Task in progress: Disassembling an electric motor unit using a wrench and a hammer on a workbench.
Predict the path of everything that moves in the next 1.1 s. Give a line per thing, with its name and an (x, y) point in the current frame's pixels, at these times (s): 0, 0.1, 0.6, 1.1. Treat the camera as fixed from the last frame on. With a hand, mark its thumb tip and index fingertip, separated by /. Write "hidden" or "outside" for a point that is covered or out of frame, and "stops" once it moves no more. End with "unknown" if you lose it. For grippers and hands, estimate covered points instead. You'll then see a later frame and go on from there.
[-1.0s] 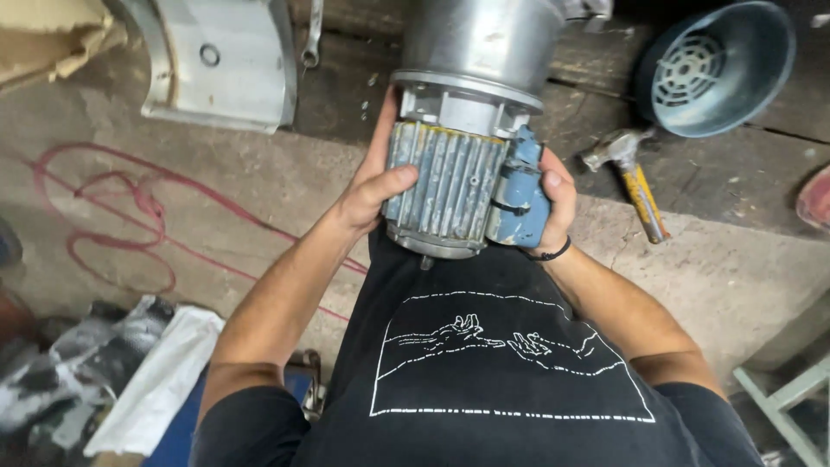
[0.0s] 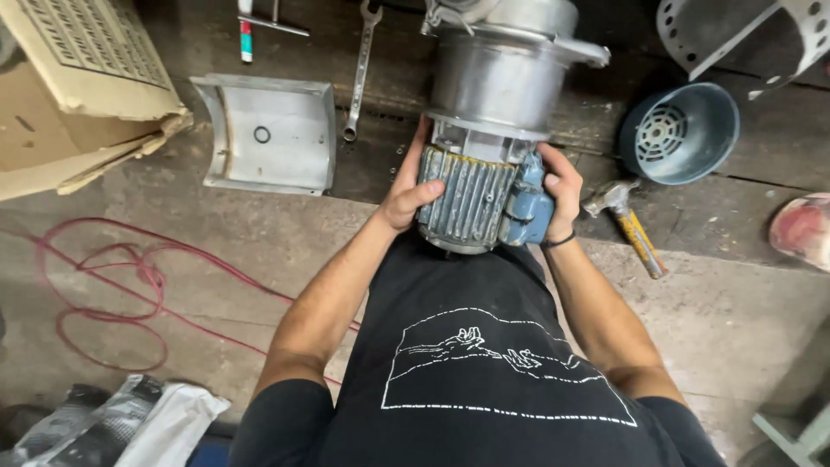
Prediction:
electric motor unit with steel housing: (486, 130) (495, 122) (492, 137) (488, 149)
right hand: (547, 184)/(539, 146) (555, 174)/(543, 137) (550, 171)/(534, 157) (552, 180)/(534, 165)

